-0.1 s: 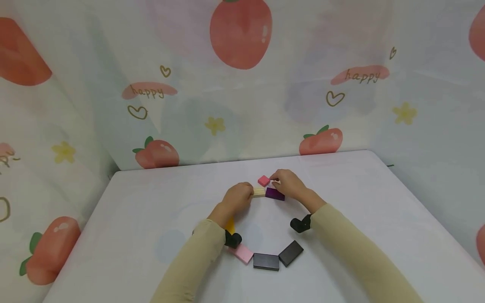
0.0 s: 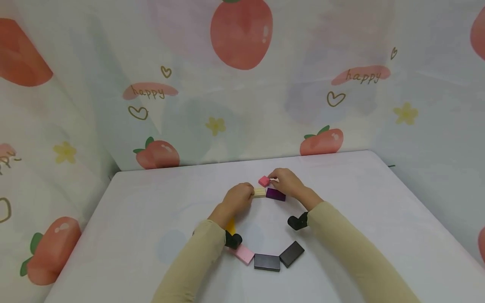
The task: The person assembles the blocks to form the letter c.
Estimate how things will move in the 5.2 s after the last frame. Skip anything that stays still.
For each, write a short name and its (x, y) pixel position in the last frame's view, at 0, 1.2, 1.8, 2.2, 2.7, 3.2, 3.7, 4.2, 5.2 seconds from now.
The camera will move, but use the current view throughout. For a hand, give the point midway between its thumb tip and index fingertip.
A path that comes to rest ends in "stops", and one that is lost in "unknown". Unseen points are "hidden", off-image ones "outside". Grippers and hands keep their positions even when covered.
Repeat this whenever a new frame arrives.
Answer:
small coral-pink square block: (264, 181) (285, 182) (290, 186) (292, 188) (295, 193) (296, 197) (298, 202) (298, 205) (299, 217)
left hand: (262, 196) (261, 195) (259, 200) (265, 215) (280, 243) (285, 255) (288, 257) (290, 261) (290, 263)
right hand: (278, 180) (293, 182) (298, 186) (299, 190) (301, 197) (303, 200) (304, 205) (305, 209) (306, 223)

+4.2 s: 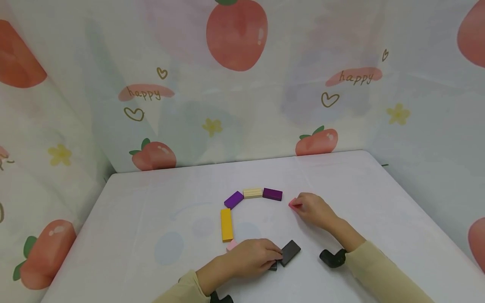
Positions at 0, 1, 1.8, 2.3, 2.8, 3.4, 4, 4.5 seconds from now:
small coral-pink square block: (294, 205) (295, 216) (296, 228) (296, 232) (296, 234) stops
right hand: (301, 208) (302, 222) (304, 233) (304, 238) (304, 240) stops

